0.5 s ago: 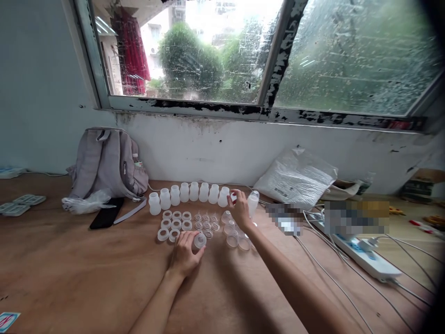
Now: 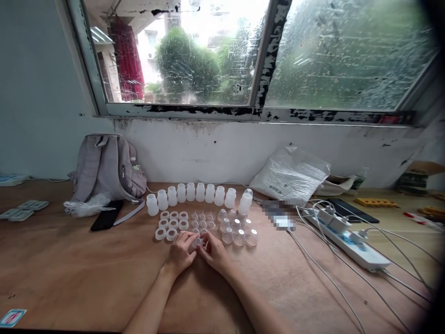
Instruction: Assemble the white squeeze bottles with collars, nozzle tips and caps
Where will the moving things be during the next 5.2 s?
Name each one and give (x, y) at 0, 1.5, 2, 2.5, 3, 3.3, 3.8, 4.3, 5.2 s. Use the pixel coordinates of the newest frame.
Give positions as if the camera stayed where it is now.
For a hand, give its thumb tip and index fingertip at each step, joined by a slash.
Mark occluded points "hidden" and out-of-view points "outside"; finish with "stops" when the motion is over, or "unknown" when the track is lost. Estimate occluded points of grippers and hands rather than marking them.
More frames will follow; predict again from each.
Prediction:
white collar ring: (195, 243) (197, 248) (196, 247) (194, 242) (185, 236) stops
clear nozzle tip: (198, 241) (200, 246) (200, 245) (203, 243) (214, 233) stops
left hand: (195, 246)/(200, 234) (199, 250)/(201, 240) (199, 250)/(200, 238) (197, 246)/(195, 238) (187, 238)/(186, 230) (184, 237)/(180, 226) (185, 238)/(175, 224) (185, 238)/(175, 224) (186, 234)/(187, 225)
right hand: (200, 246)/(200, 240) (207, 250)/(203, 244) (206, 250)/(203, 244) (204, 247)/(204, 241) (216, 238)/(213, 230) (215, 235)/(212, 230) (214, 234)/(212, 229) (215, 233)/(212, 229) (246, 198)/(251, 189)

